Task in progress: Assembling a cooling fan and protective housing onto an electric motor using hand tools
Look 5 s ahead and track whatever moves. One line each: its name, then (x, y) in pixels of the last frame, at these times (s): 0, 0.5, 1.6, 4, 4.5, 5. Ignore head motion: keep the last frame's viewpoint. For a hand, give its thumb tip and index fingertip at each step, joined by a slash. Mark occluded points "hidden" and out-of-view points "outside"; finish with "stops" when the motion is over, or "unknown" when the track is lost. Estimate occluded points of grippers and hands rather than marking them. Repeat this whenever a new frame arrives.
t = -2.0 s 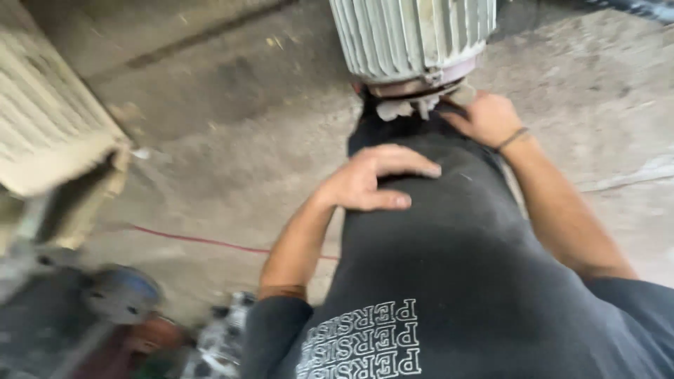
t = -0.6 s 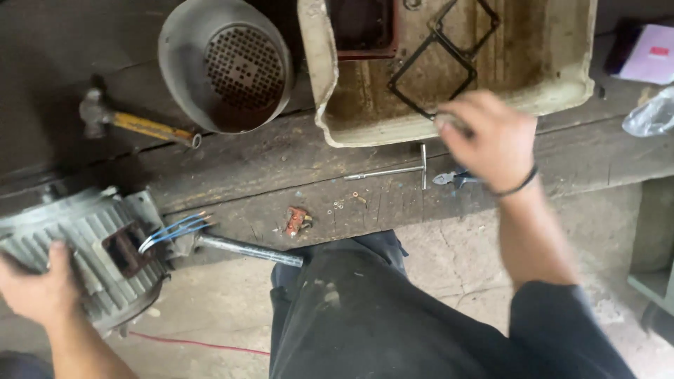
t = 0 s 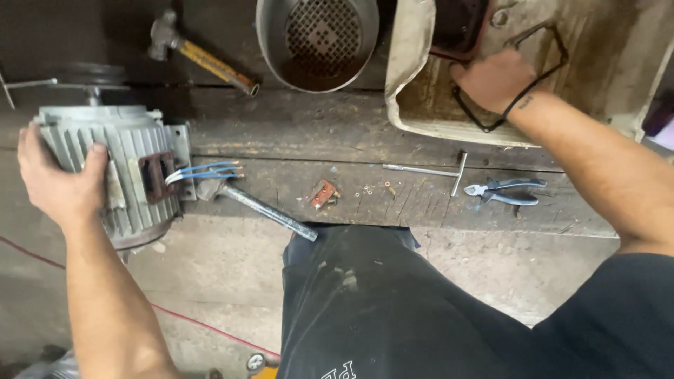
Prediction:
small metal retaining ring: hidden (478, 66) (190, 301) hidden hidden (69, 186)
left hand: (98, 151)/(32, 126) (94, 149)/(25, 127) (203, 296)/(210, 280) unknown
right hand: (464, 83)/(463, 76) (468, 78)/(483, 70) (185, 306)/(188, 304) unknown

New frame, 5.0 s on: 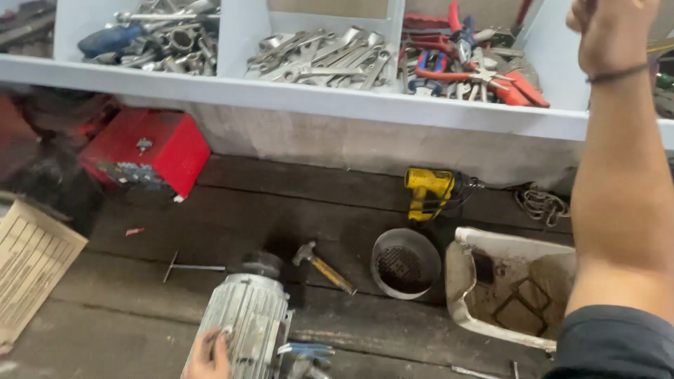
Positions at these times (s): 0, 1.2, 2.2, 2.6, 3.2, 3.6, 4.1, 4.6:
small metal retaining ring: (226, 334) outside outside outside outside outside outside outside
left hand: (220, 334)/(220, 330) outside outside outside outside outside outside outside
right hand: (581, 21)/(599, 32) outside outside outside outside outside outside outside

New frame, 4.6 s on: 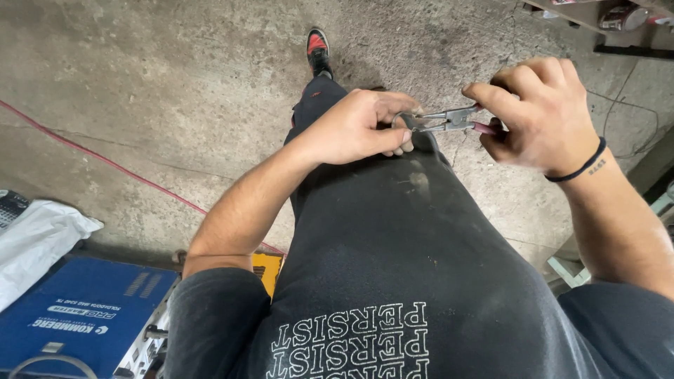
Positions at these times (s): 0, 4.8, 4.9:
left hand: (410, 137)/(423, 106) outside outside
right hand: (478, 123)/(473, 90) outside outside

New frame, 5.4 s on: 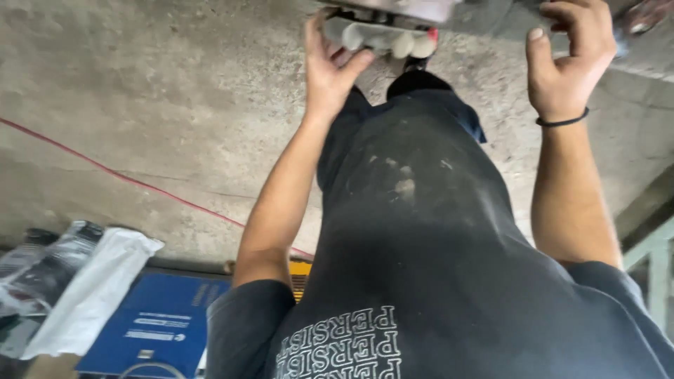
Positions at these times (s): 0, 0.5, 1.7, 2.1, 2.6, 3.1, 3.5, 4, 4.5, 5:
red-handled circlip pliers: hidden outside outside (577, 43) (479, 116) (431, 90) (429, 88) (426, 85) (428, 85) (417, 86)
off-white plastic cooling fan: (379, 37) (369, 42) (375, 41) (369, 56) stops
left hand: (370, 54)/(327, 15) (356, 51)/(338, 28) (382, 75)/(348, 54) (369, 76)/(351, 55) (396, 115)/(405, 91) (373, 94)/(390, 92) (375, 94)/(389, 83) (371, 92)/(386, 84) (374, 92)/(390, 87) (367, 96)/(382, 99)
right hand: (539, 26)/(543, 13) outside outside (578, 63)/(569, 50) (482, 152)/(466, 124) (438, 126)/(459, 116) (434, 122)/(450, 98) (429, 118)/(438, 82) (431, 114)/(441, 81) (418, 116)/(425, 73)

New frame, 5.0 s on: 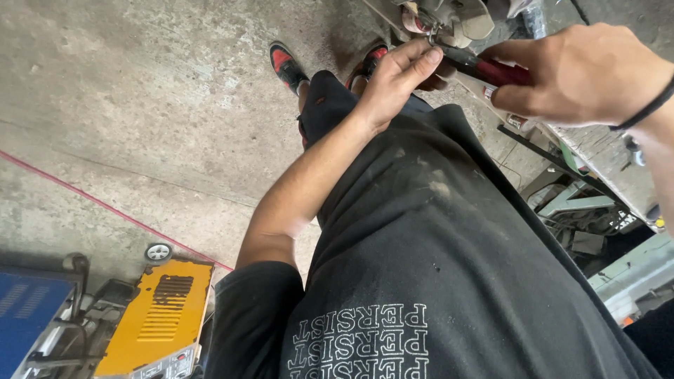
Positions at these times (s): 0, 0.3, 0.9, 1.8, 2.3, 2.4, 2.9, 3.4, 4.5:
red-handled circlip pliers: (478, 65) (480, 67) (479, 65) (482, 58) (464, 102) (467, 107) (478, 108) (480, 112) (465, 76)
off-white plastic cooling fan: (444, 17) (444, 17) (444, 17) (444, 17) (457, 20) (458, 20) (459, 2) stops
left hand: (438, 55)/(446, 65) (439, 51)/(440, 66) (441, 46)/(447, 56) (421, 41)/(430, 22) (429, 21)/(425, 24) (428, 20)/(424, 22) (407, 21)/(399, 6) (415, 18)/outside (446, 68)/(446, 63)
right hand: (490, 92)/(492, 55) (496, 91)/(499, 67) (489, 89)/(496, 81) (507, 90)/(519, 74) (483, 112)/(501, 110) (483, 122)/(483, 109) (491, 120)/(483, 104) (491, 121)/(486, 113) (475, 89)/(472, 85)

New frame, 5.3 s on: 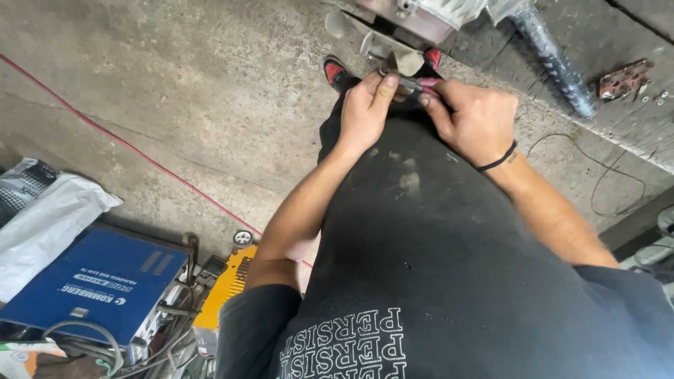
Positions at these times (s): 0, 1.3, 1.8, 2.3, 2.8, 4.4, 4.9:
red-handled circlip pliers: (419, 84) (415, 87) (415, 89) (415, 90) (415, 97) hidden hidden
left hand: (393, 77)/(395, 90) (386, 69)/(393, 96) (386, 68)/(395, 87) (385, 67)/(394, 84) (384, 71)/(395, 83) (363, 58)/(350, 25) unknown
right hand: (425, 96)/(434, 91) (427, 96)/(434, 94) (427, 95)/(431, 95) (425, 93)/(433, 97) (426, 104)/(435, 110) (399, 83)/(437, 52) (379, 70)/(427, 68)

